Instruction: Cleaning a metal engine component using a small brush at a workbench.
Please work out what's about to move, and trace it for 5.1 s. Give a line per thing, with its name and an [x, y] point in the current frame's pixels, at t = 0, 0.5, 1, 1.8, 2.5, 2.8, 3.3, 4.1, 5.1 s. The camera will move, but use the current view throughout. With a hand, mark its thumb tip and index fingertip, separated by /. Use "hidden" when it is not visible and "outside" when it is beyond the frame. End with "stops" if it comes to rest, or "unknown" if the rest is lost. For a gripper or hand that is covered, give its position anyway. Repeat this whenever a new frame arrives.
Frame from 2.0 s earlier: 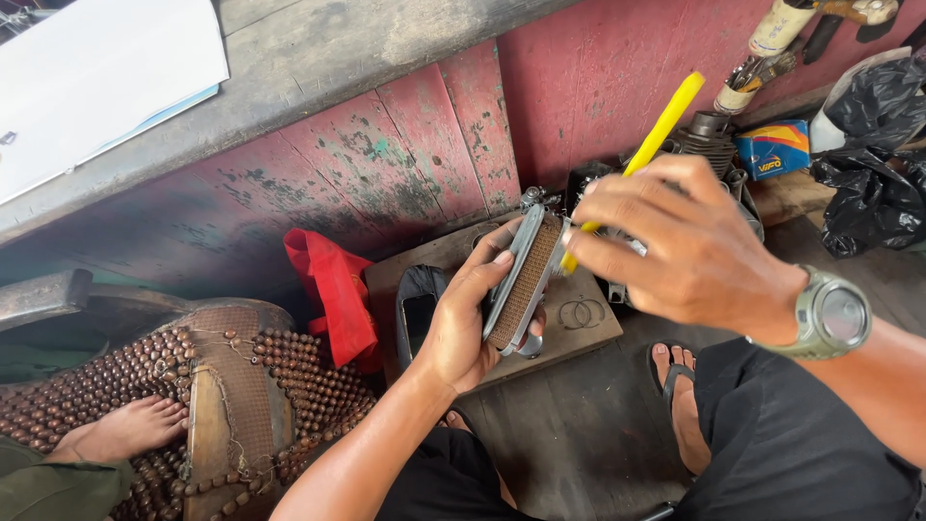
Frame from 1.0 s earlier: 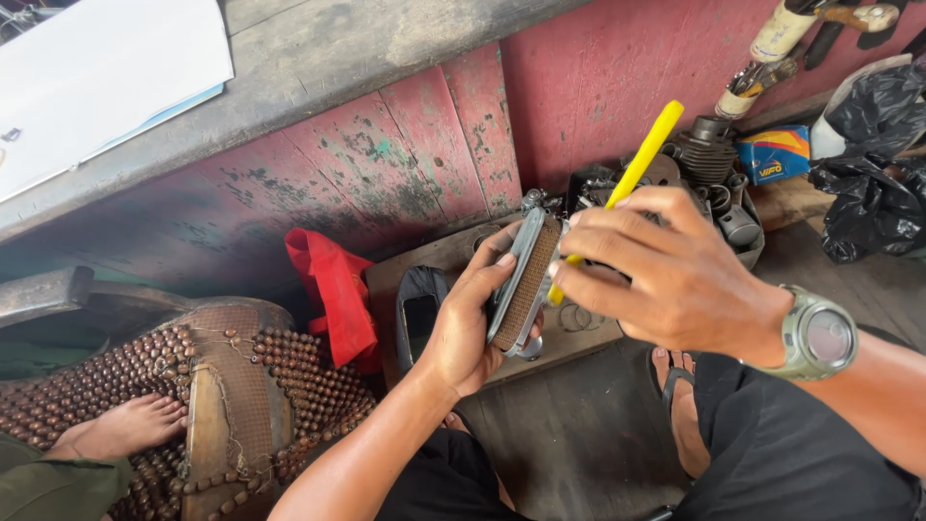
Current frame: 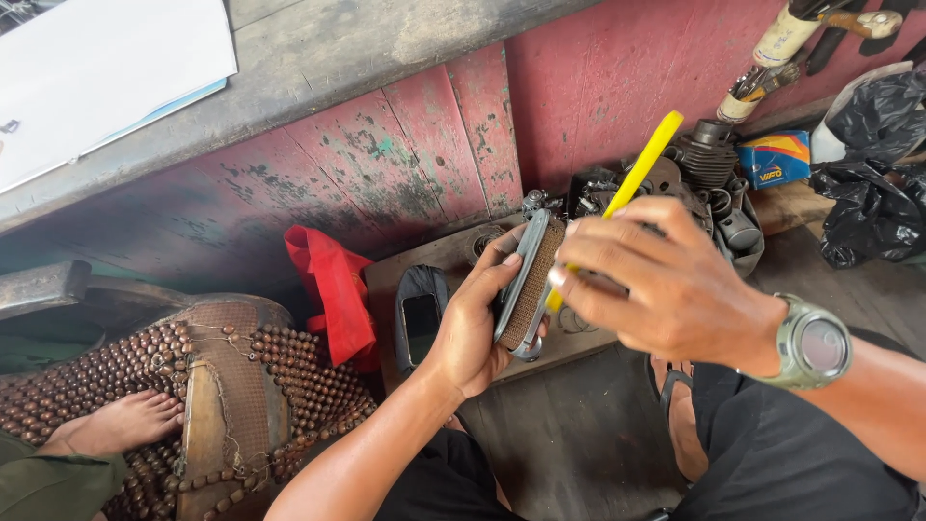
small yellow-handled brush: [615, 210] [614, 207] [622, 200] [602, 232] [597, 239] [601, 235] [609, 213] stops
right hand: [574, 282]/[562, 278] [570, 275]/[560, 274] [576, 273]/[562, 272] [562, 298]/[551, 297] [558, 307]/[548, 305] [559, 304]/[551, 304] [567, 284]/[553, 283] [561, 275]/[550, 277] [561, 286]/[552, 291]

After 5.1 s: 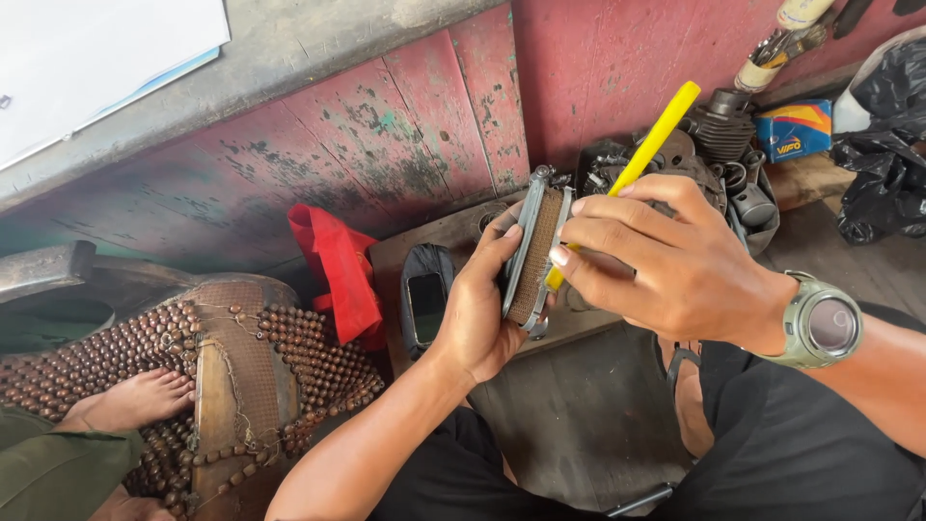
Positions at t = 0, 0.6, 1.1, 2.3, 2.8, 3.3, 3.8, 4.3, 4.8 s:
oval metal air filter with brown mesh: [537, 256] [538, 257] [537, 257] [537, 254] [525, 239] [530, 239] [535, 234] [532, 228] [526, 217]
small yellow-handled brush: [621, 185] [606, 225] [623, 201] [622, 220] [657, 186] [684, 174] [681, 197] [689, 172] [680, 173]
left hand: [516, 229]/[534, 205] [517, 231]/[533, 208] [515, 225]/[535, 207] [513, 248]/[530, 195] [515, 234]/[509, 183] [530, 231]/[506, 191] [530, 221]/[516, 190] [529, 229]/[519, 196] [521, 234]/[505, 184]
right hand: [570, 265]/[560, 270] [555, 304]/[554, 303] [563, 283]/[561, 288] [568, 298]/[560, 300] [595, 267]/[581, 271] [614, 256]/[599, 259] [614, 265]/[603, 270] [615, 240]/[607, 250] [604, 240]/[598, 248]

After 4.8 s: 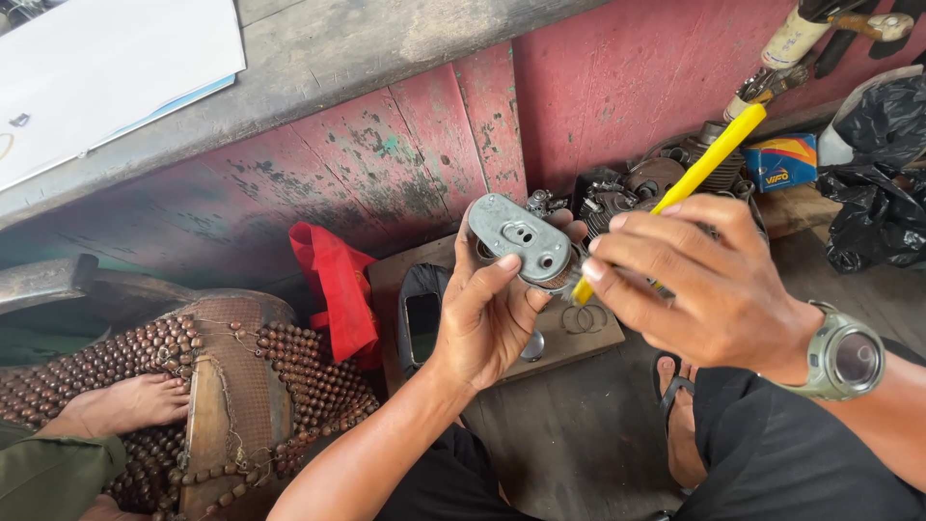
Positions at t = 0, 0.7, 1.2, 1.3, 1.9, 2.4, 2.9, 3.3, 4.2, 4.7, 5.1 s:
oval metal air filter with brown mesh: [522, 242] [521, 236] [519, 238] [516, 238] [506, 237] [506, 228] [509, 228] [510, 228] [517, 230] [512, 228] [508, 226]
small yellow-handled brush: [667, 204] [660, 212] [680, 196] [675, 209] [675, 216] [679, 220] [673, 240] [683, 231] [675, 245] stops
left hand: [517, 258]/[503, 210] [507, 247]/[506, 213] [506, 246]/[496, 216] [506, 247]/[491, 218] [505, 245]/[467, 211] [517, 254]/[448, 196] [522, 258]/[450, 202] [526, 257]/[452, 204] [538, 263]/[451, 201] [535, 260]/[449, 202] [532, 255]/[448, 205]
right hand: [597, 265]/[591, 273] [603, 266]/[589, 268] [623, 247]/[600, 248] [609, 262]/[594, 260] [609, 258]/[591, 258] [612, 254]/[598, 254] [610, 257]/[600, 258] [614, 254]/[602, 250] [607, 263]/[595, 258] [604, 264]/[593, 258] [604, 258]/[598, 251]

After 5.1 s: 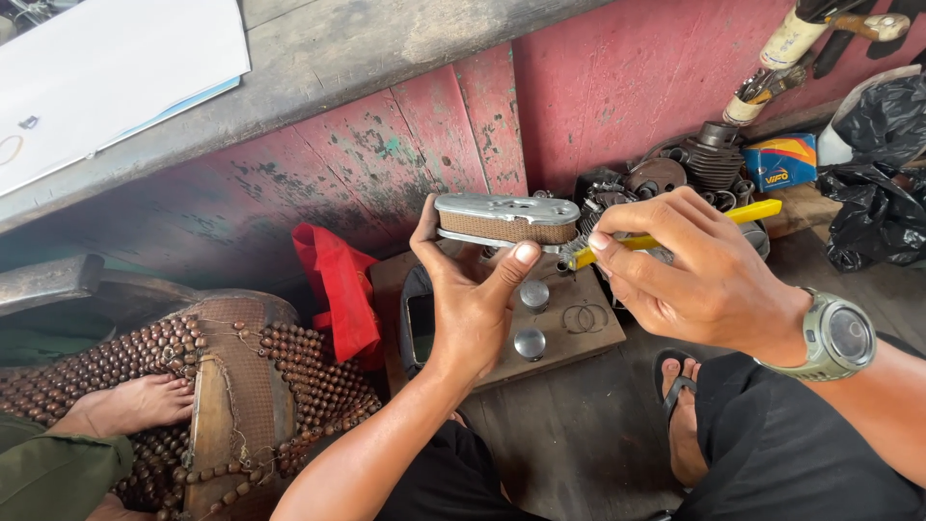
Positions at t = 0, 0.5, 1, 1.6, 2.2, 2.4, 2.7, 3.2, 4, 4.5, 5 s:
oval metal air filter with brown mesh: [508, 223] [508, 225] [506, 220] [507, 229] [515, 235] [519, 236] [521, 235] [530, 236] [542, 243] [545, 244] [560, 253]
small yellow-handled brush: [673, 234] [665, 241] [669, 240] [690, 222] [683, 219] [690, 208] [691, 204] [686, 217] [698, 228] [700, 219] [683, 231]
left hand: [532, 251]/[449, 203] [526, 251]/[444, 200] [516, 248]/[433, 190] [533, 260]/[451, 212] [536, 269]/[463, 234] [536, 269]/[470, 234] [522, 265]/[470, 237] [534, 271]/[482, 244] [537, 275]/[506, 249] [537, 276]/[513, 250] [553, 283]/[531, 252]
right hand: [602, 253]/[596, 246] [602, 255]/[593, 243] [604, 254]/[593, 242] [621, 238]/[611, 232] [619, 238]/[610, 237] [625, 231]/[615, 232] [634, 226]/[617, 229] [631, 231]/[619, 231] [634, 242]/[628, 236] [631, 250]/[625, 237] [623, 269]/[610, 264]

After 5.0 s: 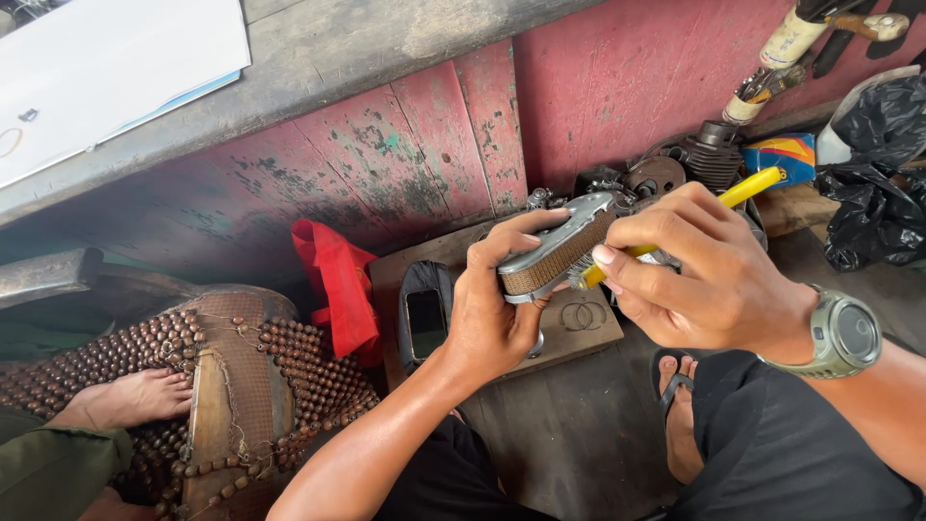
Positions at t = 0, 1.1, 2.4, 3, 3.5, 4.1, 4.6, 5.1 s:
small yellow-handled brush: [680, 226] [659, 214] [662, 201] [653, 221] [654, 213] [655, 211] [646, 231] [647, 227]
left hand: [551, 277]/[529, 246] [545, 277]/[536, 244] [541, 275]/[527, 239] [537, 275]/[528, 238] [532, 279]/[528, 239] [537, 276]/[529, 239] [532, 283]/[532, 238] [539, 276]/[533, 238]
right hand: [620, 264]/[608, 258] [609, 258]/[596, 253] [619, 243]/[598, 244] [606, 263]/[591, 263] [609, 254]/[591, 253] [608, 256]/[592, 256] [602, 276]/[582, 276] [601, 274]/[583, 271]

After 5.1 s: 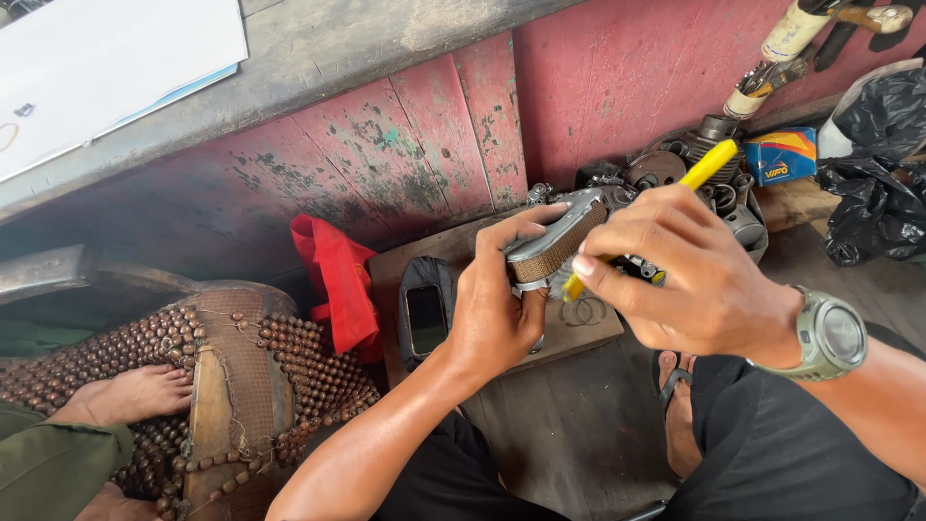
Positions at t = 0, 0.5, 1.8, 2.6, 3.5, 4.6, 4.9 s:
small yellow-handled brush: [648, 219] [655, 203] [661, 198] [655, 208] [648, 227] [652, 221] [658, 206]
right hand: [601, 267]/[583, 264] [610, 251]/[588, 247] [616, 243]/[595, 243] [611, 252]/[590, 254] [601, 272]/[582, 272] [604, 265]/[586, 264] [614, 253]/[592, 254]

